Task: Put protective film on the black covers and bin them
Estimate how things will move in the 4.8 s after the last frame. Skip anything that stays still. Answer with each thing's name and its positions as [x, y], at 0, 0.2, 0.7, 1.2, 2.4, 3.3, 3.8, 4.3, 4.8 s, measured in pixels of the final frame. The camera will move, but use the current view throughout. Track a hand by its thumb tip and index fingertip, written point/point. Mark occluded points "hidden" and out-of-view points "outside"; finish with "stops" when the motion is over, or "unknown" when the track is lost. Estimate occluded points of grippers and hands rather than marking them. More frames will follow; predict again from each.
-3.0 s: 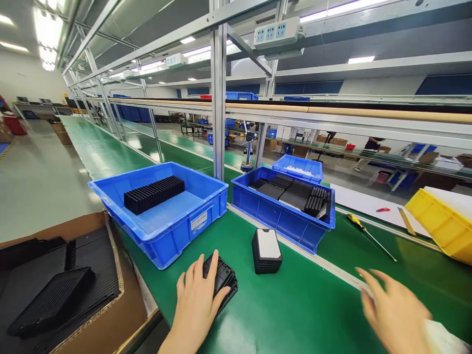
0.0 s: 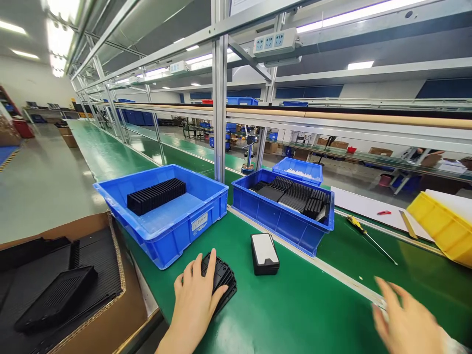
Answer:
black plastic cover: [215, 275] [201, 283] [201, 283] [201, 283] hidden hidden hidden hidden hidden
black plastic cover: [264, 250] [264, 250] [257, 283] [268, 327] [198, 279] stops
black plastic cover: hidden hidden [264, 249] [264, 249] [264, 249] [284, 260] [294, 271] [276, 325] [275, 331]
left hand: [216, 278]/[213, 251] [243, 294]/[243, 262] [245, 273]/[268, 273] [261, 306]/[282, 322] [229, 290]/[228, 260] [256, 276]/[256, 269] [270, 294]/[269, 281] [266, 298]/[293, 310] [261, 308]/[276, 316]
right hand: [365, 296]/[362, 281] [268, 269]/[276, 250] [260, 306]/[259, 282] [279, 288]/[275, 294] [345, 284]/[345, 269] [277, 260]/[286, 247] [292, 280]/[297, 263] [287, 293]/[281, 287] [290, 306]/[288, 319]

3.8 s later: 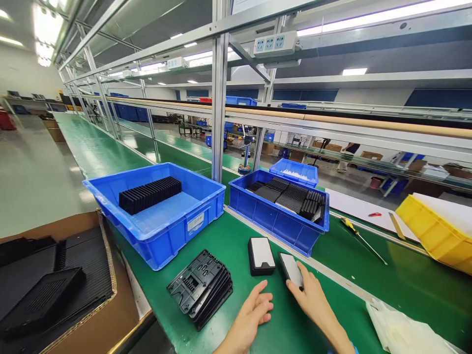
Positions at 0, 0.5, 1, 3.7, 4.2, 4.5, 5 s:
black plastic cover: [291, 271] [275, 326] [274, 333] [214, 251] stops
black plastic cover: hidden hidden hidden [260, 255] [260, 314] [268, 316] [265, 327]
white protective film: hidden hidden hidden [260, 254] [260, 313] [268, 315] [268, 330]
left hand: [268, 295]/[266, 282] [264, 299]/[290, 311] [259, 309]/[273, 317] unknown
right hand: [289, 281]/[294, 264] [285, 294]/[279, 288] [288, 307]/[286, 320] [259, 279]/[262, 248] [273, 310]/[277, 288] [284, 293]/[276, 286] [279, 298]/[272, 294]

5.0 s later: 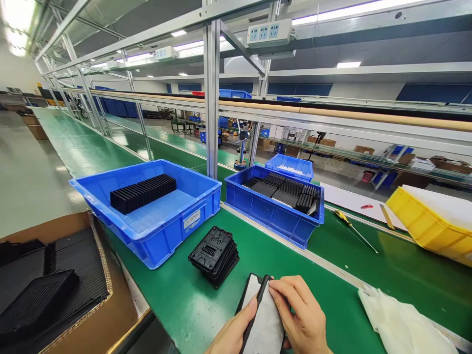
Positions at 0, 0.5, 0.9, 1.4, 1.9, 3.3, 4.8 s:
black plastic cover: [264, 319] [258, 319] [248, 312] [195, 235] [212, 246] [212, 246] hidden
black plastic cover: [250, 295] [250, 295] [250, 295] [250, 295] [250, 295] [260, 334] [210, 246]
white protective film: [266, 322] [259, 320] [251, 319] [322, 307] [371, 299] hidden hidden
left hand: [255, 299]/[275, 302] [247, 298]/[263, 298] [240, 285]/[269, 302] [196, 246]/[200, 227] [244, 276]/[242, 249] [253, 311]/[265, 296] [249, 327]/[246, 277]
right hand: [277, 291]/[270, 287] [275, 306]/[273, 319] [271, 315]/[272, 325] unknown

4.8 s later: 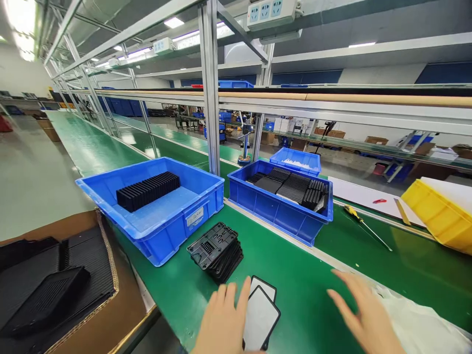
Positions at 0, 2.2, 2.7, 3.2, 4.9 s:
black plastic cover: [260, 319] [218, 237] [211, 242] [211, 242] hidden
black plastic cover: [263, 291] [263, 291] [259, 310] [274, 318] [206, 233]
white protective film: hidden [256, 310] [260, 308] [274, 318] hidden
left hand: [253, 326]/[250, 276] [223, 238]/[215, 211] outside/[255, 281] [249, 298]/[266, 279] [210, 237]/[205, 213]

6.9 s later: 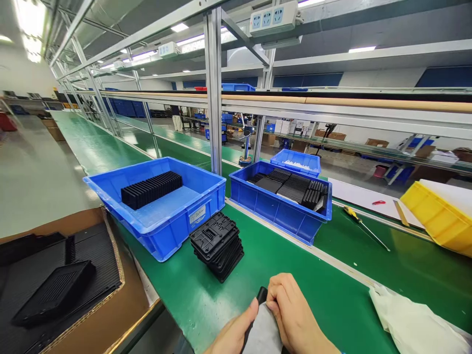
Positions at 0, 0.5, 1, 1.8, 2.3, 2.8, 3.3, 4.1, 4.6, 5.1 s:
black plastic cover: [262, 325] [222, 292] [213, 231] hidden hidden hidden hidden hidden hidden hidden
tall stack of black covers: hidden hidden [217, 245] [228, 238] [228, 239] [273, 294] [274, 310] [277, 283] [241, 218] [241, 218]
short stack of black covers: hidden hidden hidden [226, 257] [226, 257] [226, 257] [226, 257] [226, 257] [226, 257] [223, 246]
left hand: [256, 296]/[269, 294] [214, 267]/[231, 250] [201, 220]/[189, 201] [220, 230]/[224, 232] [224, 225]/[226, 222] [266, 324]/[236, 255] [265, 342]/[246, 277] [273, 302]/[261, 250] [240, 206]/[238, 215] [218, 240]/[212, 236]

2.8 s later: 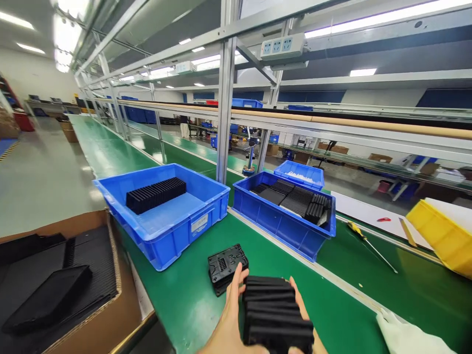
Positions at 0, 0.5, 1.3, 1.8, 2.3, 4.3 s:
tall stack of black covers: [274, 315] [275, 333] [279, 302] [243, 229] stops
short stack of black covers: [227, 267] [227, 267] [227, 267] [227, 267] [226, 258] [231, 310]
left hand: [267, 348]/[237, 268] outside/[246, 293] [274, 323]/[263, 264] [243, 216]/[240, 225] [219, 250]/[213, 246] [232, 339]/[221, 293]
right hand: [290, 330]/[289, 282] outside/[298, 301] [288, 319]/[291, 273] [248, 218]/[245, 226] [244, 242]/[244, 253] unknown

